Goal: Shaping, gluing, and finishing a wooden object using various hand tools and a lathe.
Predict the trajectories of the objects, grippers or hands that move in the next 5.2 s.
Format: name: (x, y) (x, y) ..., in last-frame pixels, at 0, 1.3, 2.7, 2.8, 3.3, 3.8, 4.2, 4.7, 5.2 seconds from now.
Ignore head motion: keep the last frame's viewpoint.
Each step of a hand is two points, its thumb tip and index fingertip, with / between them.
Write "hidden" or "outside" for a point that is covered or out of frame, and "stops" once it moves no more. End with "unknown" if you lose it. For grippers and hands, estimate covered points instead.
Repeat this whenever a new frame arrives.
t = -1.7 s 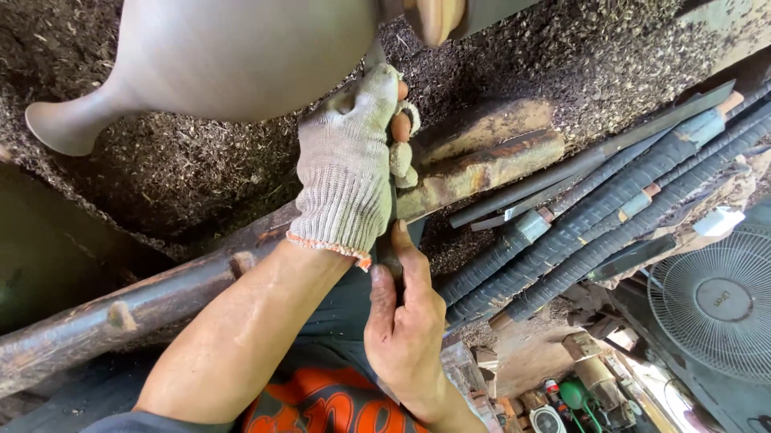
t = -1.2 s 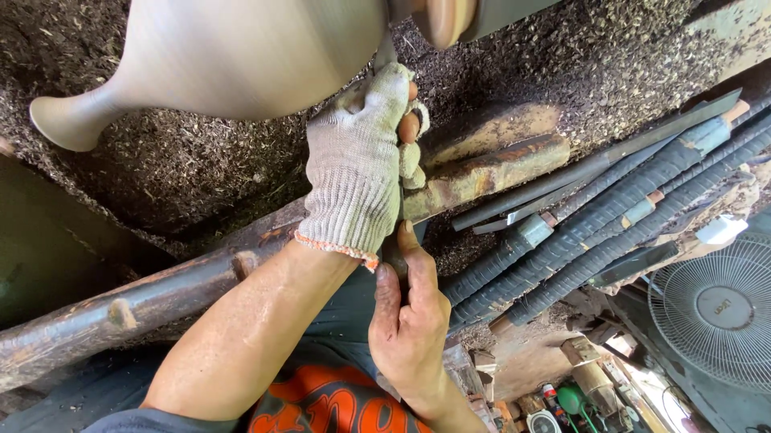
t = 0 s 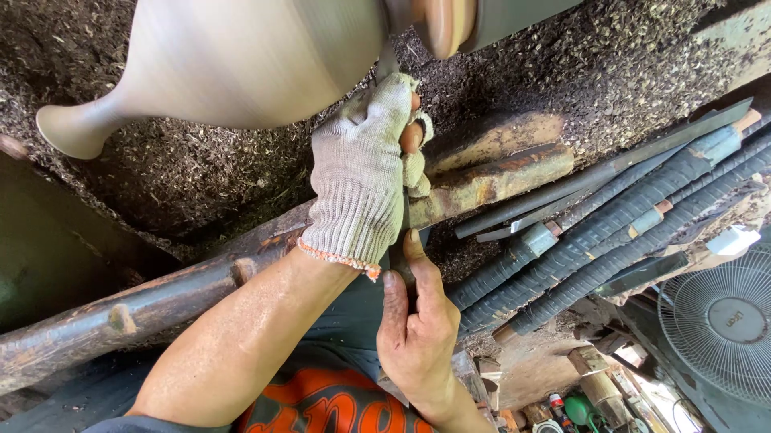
pointed steel turning chisel: (401, 192) (397, 191) (409, 201) (414, 207) (551, 161) (581, 158) stops
flat dark steel scraper: (552, 209) (552, 209) (552, 209) (552, 209) (552, 209) (552, 209) (552, 209) (552, 209) (567, 194)
long turning tool with black wrapped handle: (500, 269) (500, 269) (500, 269) (500, 269) (500, 269) (471, 263) (567, 281) (635, 251) (635, 251)
left hand: (405, 86)/(416, 105) (404, 81)/(414, 104) (410, 112)/(404, 88) (435, 87)/(457, 54) (354, 43)/outside (309, 92)/outside (282, 118)/outside (222, 84)/outside (369, 222)/(338, 187)
right hand: (391, 274)/(410, 239) (388, 275)/(407, 240) (446, 295)/(466, 267) (426, 293)/(444, 272) (488, 220)/(516, 211) (443, 278)/(491, 268) (552, 278)/(611, 283) (556, 215)/(601, 210) (525, 201)/(538, 189)

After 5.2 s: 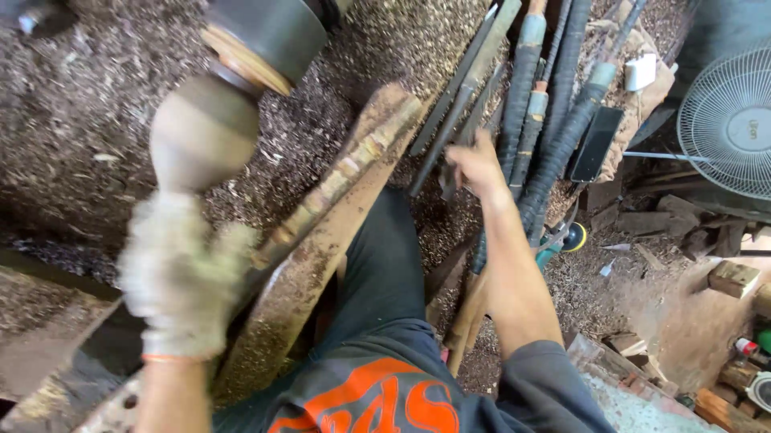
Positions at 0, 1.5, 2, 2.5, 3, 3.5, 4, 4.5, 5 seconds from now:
flat dark steel scraper: (472, 124) (291, 178) (244, 174) (239, 178) stops
left hand: (246, 229)/(202, 218) (259, 149)/(263, 139) (225, 135)/(250, 143) (225, 138)/(248, 146) (225, 137)/(244, 145) (226, 139)/(243, 147) (229, 145)/(239, 154) (230, 146)/(239, 143) (232, 145)/(232, 140)
right hand: (450, 152)/(462, 136) (369, 206)/(361, 180) (317, 204)/(289, 176) (313, 207)/(281, 181) (311, 214)/(289, 187) (307, 225)/(302, 189) (297, 224)/(300, 189) stops

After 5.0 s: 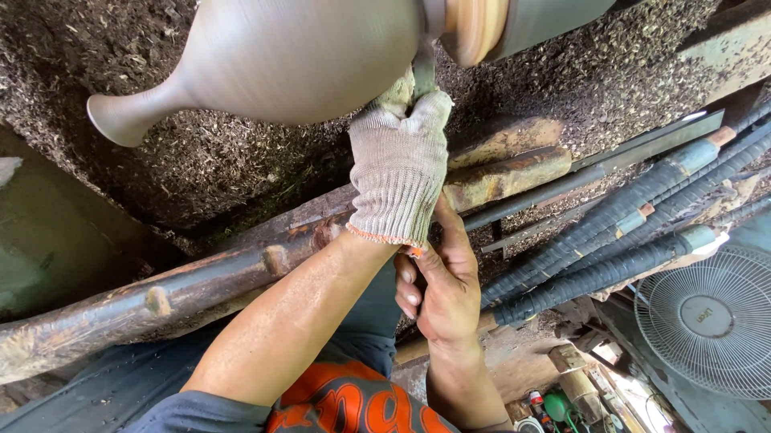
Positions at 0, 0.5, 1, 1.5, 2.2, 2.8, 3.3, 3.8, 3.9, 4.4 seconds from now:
flat dark steel scraper: (434, 168) (428, 170) (438, 148) (449, 194) (433, 164) (457, 174) (459, 166) (458, 161) (456, 160) (451, 160)
long notched tool rest bar: (252, 271) (252, 271) (252, 271) (252, 271) (201, 300) (244, 289) stops
left hand: (439, 96)/(432, 81) (434, 97)/(430, 99) (452, 81)/(445, 121) (421, 134)/(390, 99) (327, 241)/(264, 163) (429, 86)/(432, 97) (449, 87)/(447, 95) (446, 74)/(448, 96) (441, 82)/(444, 95) (418, 95)/(419, 101)
right hand: (419, 243)/(437, 194) (412, 244)/(431, 194) (430, 232)/(450, 184) (463, 257)/(475, 217) (450, 233)/(457, 190) (469, 216)/(468, 177) (474, 215)/(481, 177) (475, 213)/(483, 175) (472, 212)/(478, 174) (482, 214)/(477, 175)

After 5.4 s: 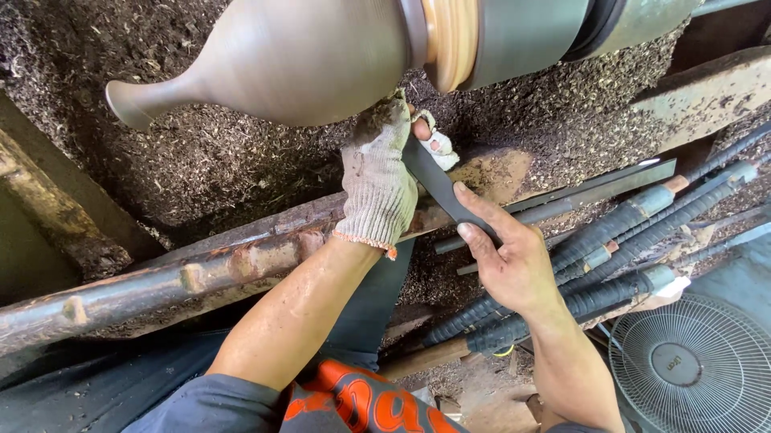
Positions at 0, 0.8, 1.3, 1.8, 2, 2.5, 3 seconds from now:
flat dark steel scraper: (431, 176) (441, 168) (435, 181) (434, 165) (432, 161) (432, 149) (432, 152)
left hand: (405, 105)/(412, 111) (412, 100)/(426, 110) (406, 112)/(408, 120) (398, 101)/(402, 106) (390, 94)/(406, 102) (391, 80)/(418, 100) (398, 83)/(419, 104)
right hand: (461, 230)/(462, 191) (471, 229)/(473, 188) (462, 230)/(461, 192) (468, 218)/(466, 178) (467, 219)/(464, 176) stops

